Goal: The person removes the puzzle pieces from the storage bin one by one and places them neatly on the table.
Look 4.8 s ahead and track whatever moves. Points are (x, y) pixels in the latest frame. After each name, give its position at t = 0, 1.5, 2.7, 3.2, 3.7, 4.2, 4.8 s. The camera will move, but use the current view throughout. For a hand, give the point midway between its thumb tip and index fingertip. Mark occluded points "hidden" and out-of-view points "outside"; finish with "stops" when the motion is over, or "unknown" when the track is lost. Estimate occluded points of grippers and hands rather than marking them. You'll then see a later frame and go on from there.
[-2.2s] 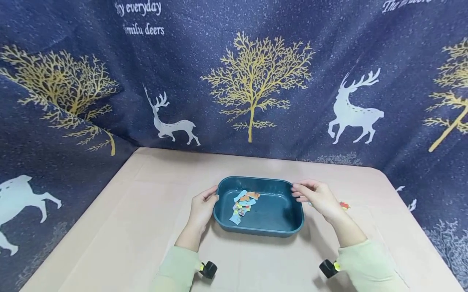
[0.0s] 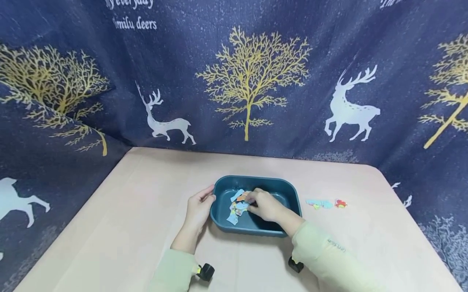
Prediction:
small light blue puzzle piece: (243, 206) (249, 196) (294, 186) (311, 184) (328, 185) (342, 190) (355, 198)
right hand: (246, 207) (253, 194) (298, 187) (317, 185) (336, 184) (352, 188) (364, 195)

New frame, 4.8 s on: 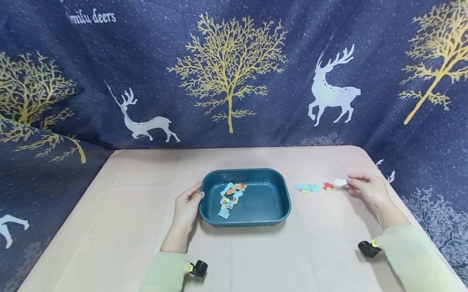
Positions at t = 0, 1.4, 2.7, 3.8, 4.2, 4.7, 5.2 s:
right hand: (349, 178) (342, 178) (279, 175) (244, 185) (239, 188) (240, 193) (236, 201)

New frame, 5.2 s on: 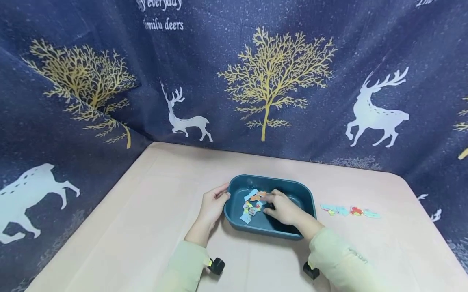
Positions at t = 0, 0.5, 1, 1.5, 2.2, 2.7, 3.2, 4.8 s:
long blue, white and red puzzle piece: (255, 208) (257, 206) (265, 193) (284, 190) (310, 195) (332, 201) (350, 201) (391, 211)
right hand: (261, 207) (265, 207) (273, 192) (294, 188) (320, 195) (345, 203) (364, 203) (402, 208)

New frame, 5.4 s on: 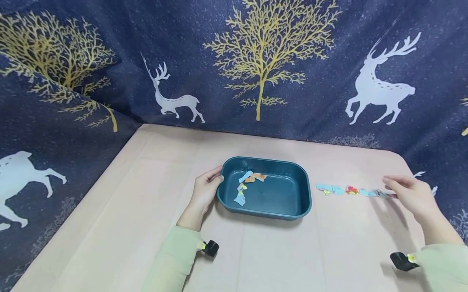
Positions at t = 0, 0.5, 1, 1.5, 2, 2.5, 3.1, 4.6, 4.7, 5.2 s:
orange puzzle piece: (260, 177) (260, 177) (260, 177) (260, 177) (260, 177) (257, 178) (259, 181) (277, 176) (280, 176) (313, 180)
right hand: (384, 178) (345, 168) (304, 164) (274, 167) (263, 172) (259, 180) (260, 183) (280, 174) (283, 173) (318, 177)

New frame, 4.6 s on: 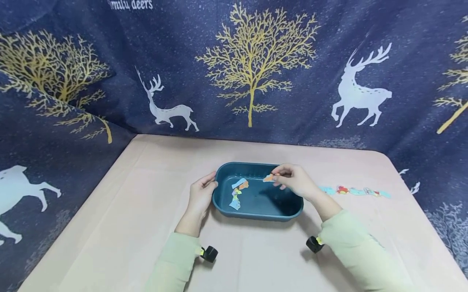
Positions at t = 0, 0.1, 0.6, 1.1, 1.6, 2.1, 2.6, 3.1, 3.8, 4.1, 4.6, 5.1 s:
orange puzzle piece: (270, 178) (273, 177) (302, 180) (324, 187) (323, 193) (319, 199) (316, 197) (313, 202) stops
right hand: (272, 176) (276, 176) (309, 178) (328, 185) (329, 192) (325, 196) (321, 194) (323, 187) (299, 174) (282, 176) (256, 184) (239, 187)

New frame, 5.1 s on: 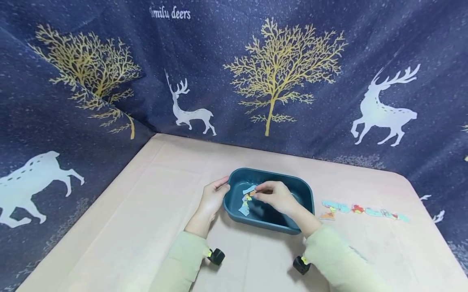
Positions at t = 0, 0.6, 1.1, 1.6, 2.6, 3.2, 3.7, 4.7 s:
blue and yellow puzzle piece: (245, 206) (245, 206) (245, 205) (244, 204) (249, 203) (260, 200) (274, 194) (317, 198)
right hand: (254, 193) (247, 197) (244, 202) (243, 204) (247, 196) (265, 189) (284, 187) (331, 194)

